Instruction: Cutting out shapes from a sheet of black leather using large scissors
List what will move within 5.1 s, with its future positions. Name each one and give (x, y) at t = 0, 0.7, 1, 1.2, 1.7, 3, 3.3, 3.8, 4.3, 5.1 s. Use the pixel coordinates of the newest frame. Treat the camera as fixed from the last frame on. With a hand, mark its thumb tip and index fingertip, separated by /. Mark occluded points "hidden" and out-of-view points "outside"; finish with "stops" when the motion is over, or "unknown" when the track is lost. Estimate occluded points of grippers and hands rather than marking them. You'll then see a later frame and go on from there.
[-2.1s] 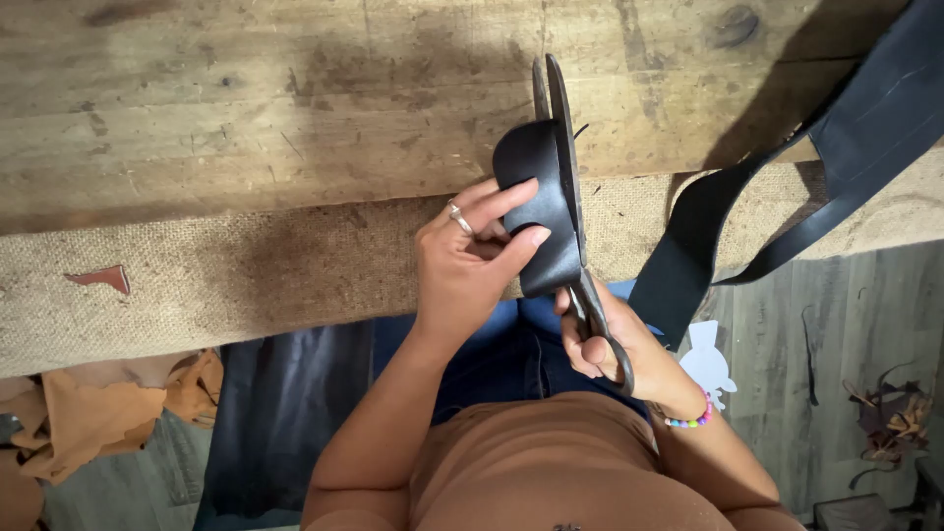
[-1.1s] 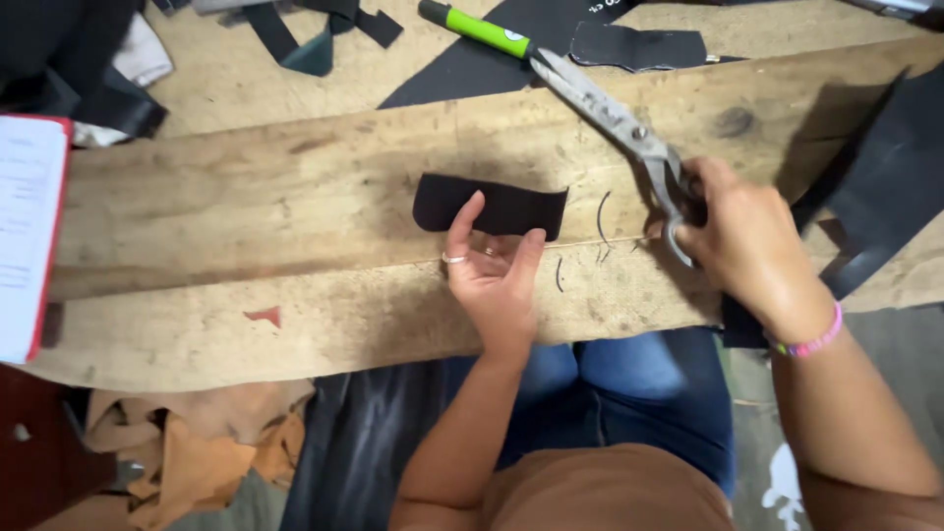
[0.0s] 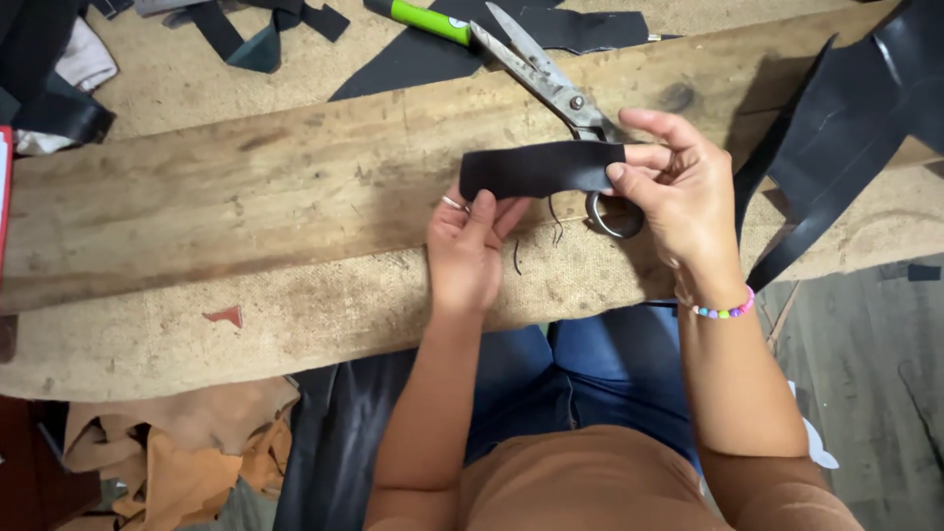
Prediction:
large metal scissors: (577, 105) (577, 105) (577, 105) (577, 105) (577, 105) (565, 112) (565, 117) (581, 203) (495, 279) (505, 280)
small black leather cutout: (541, 168) (543, 170) (507, 199) (471, 231) (520, 269) (418, 213) (395, 208) (429, 220) (449, 210) (453, 210)
left hand: (491, 189)/(487, 174) (490, 198)/(462, 148) (493, 215)/(484, 193) (491, 233)/(474, 205) (478, 234)/(490, 208) (444, 255)/(411, 211) (425, 255)/(387, 209) (460, 264)/(417, 215) (483, 254)/(440, 204) (487, 250)/(443, 206)
right hand: (610, 171)/(631, 111) (616, 178)/(651, 107) (579, 215)/(609, 151) (534, 259)/(554, 210) (574, 249)/(576, 230) (610, 204)/(615, 160) (622, 205)/(617, 152) (597, 280)/(599, 266) (545, 358)/(531, 333) (547, 350)/(540, 336)

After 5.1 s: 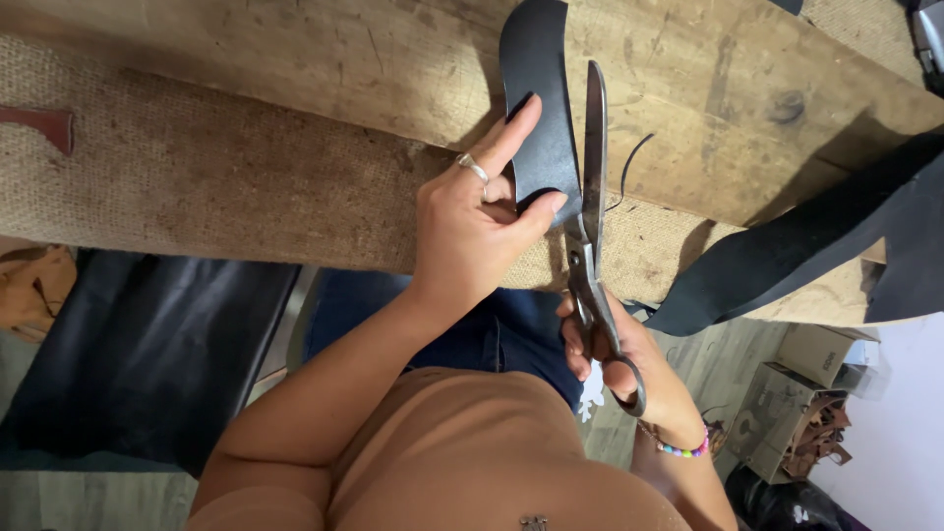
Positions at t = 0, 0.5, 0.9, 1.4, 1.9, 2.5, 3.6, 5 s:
large metal scissors: (584, 254) (584, 250) (583, 247) (581, 248) (580, 239) (582, 237) (589, 225) (583, 232)
right hand: (630, 374)/(555, 313) (616, 370)/(560, 317) (606, 368)/(563, 320) (610, 367)/(556, 314) (609, 358)/(554, 309) (567, 355)/(556, 313) (611, 347)/(554, 302) (565, 339)/(552, 306)

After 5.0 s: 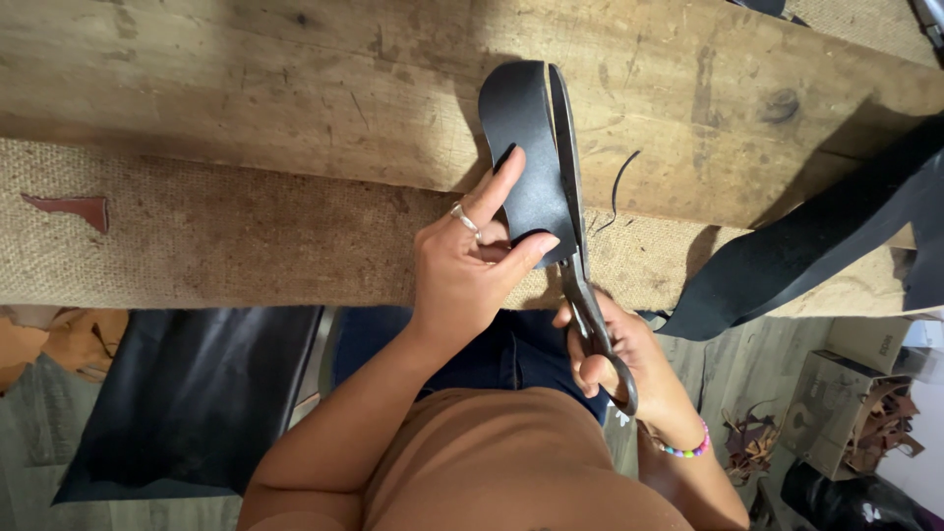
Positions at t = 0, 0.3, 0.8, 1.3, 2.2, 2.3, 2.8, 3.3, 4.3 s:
right hand: (567, 361)/(556, 326) (607, 372)/(552, 319) (597, 361)/(551, 315) (575, 365)/(557, 321) (624, 372)/(554, 316) (617, 368)/(553, 315) (605, 363)/(554, 321) stops

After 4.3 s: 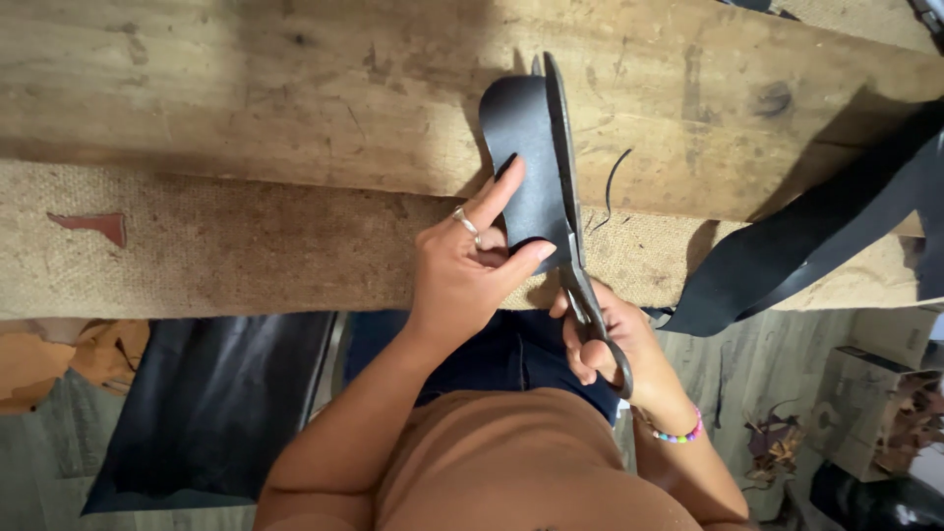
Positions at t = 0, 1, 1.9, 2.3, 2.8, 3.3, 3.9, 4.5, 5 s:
large metal scissors: (571, 245) (726, 61) stops
small black leather cutout: (527, 173) (491, 183) (605, 108) (674, 24) (509, 48) (482, 55) (506, 58) stops
thin curved leather sliver: (611, 177) (611, 177) (611, 177) (611, 177) (611, 177) (611, 177) (611, 177) (611, 278) hidden
left hand: (542, 241)/(520, 166) (550, 192)/(515, 140) (531, 147)/(533, 115) outside (444, 31)/outside (499, 138)/(462, 56) (543, 200)/(555, 150) (698, 300)/(704, 293) (838, 324)/(882, 239)
right hand: (597, 356)/(556, 316) (753, 187)/(776, 129) (692, 148)/(708, 113) (786, 34)/(815, 46) (590, 71)/(625, 46) (582, 123)/(536, 67) (685, 189)/(719, 158) (725, 341)/(706, 332) (910, 410)/outside

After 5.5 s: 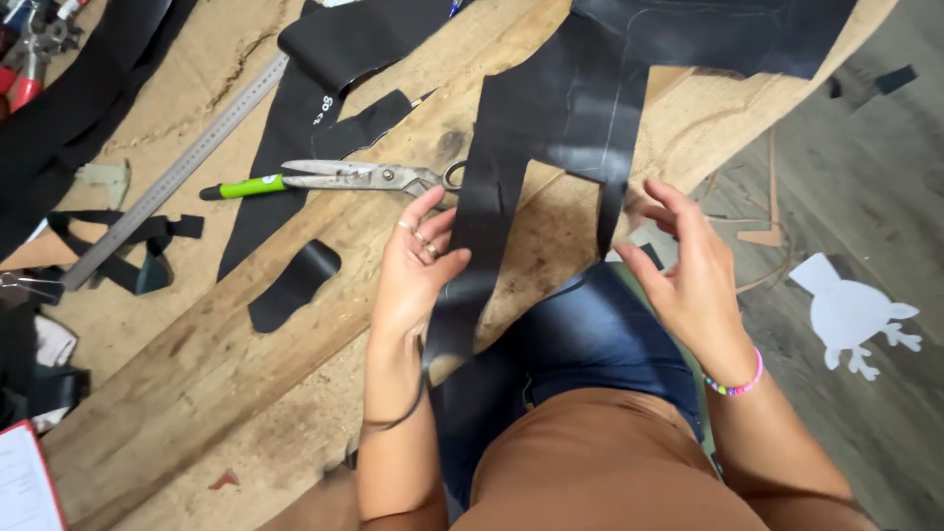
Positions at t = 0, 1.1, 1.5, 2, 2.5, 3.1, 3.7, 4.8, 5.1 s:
large metal scissors: (388, 176) (399, 171) (439, 158) (406, 167) (363, 172) (539, 275) (515, 286) (477, 264) (481, 263)
large black leather sheet: (605, 66) (579, 27) (579, 27) (579, 27) (579, 27) (553, 70) (502, 97) (512, 90) (513, 91)
left hand: (472, 257)/(439, 192) (328, 327)/(327, 314) (322, 334)/(327, 325) (309, 316)/(289, 305) (287, 294)/(266, 283) (432, 271)/(425, 263) (393, 273)/(393, 298) (404, 270)/(410, 271) (405, 269)/(411, 271)
right hand: (620, 248)/(654, 182) (451, 189)/(431, 173) (470, 154)/(459, 137) (454, 188)/(437, 173) (360, 206)/(374, 199) (598, 362)/(565, 331) (562, 346)/(547, 329) (519, 324)/(503, 305) (524, 321)/(511, 304)

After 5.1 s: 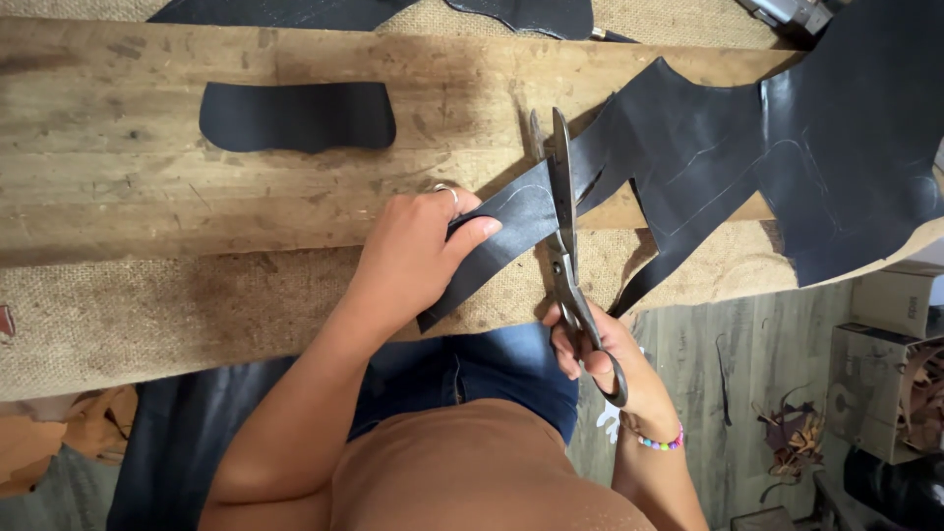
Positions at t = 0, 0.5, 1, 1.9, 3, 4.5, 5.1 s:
large metal scissors: (563, 265) (563, 266) (565, 271) (583, 290) (585, 281) (572, 275) (574, 268)
large black leather sheet: (774, 145) (774, 148) (796, 145) (824, 166) (793, 161) stops
left hand: (494, 220)/(485, 222) (492, 220)/(484, 222) (456, 250)/(476, 235) (516, 278)/(511, 275) (583, 243)/(567, 253) (548, 241)/(538, 250) (554, 244)/(545, 248)
right hand: (607, 370)/(548, 318) (593, 366)/(550, 320) (586, 366)/(546, 326) (615, 401)/(548, 351) (602, 414)/(545, 319) (575, 389)/(546, 329) (583, 382)/(545, 318)

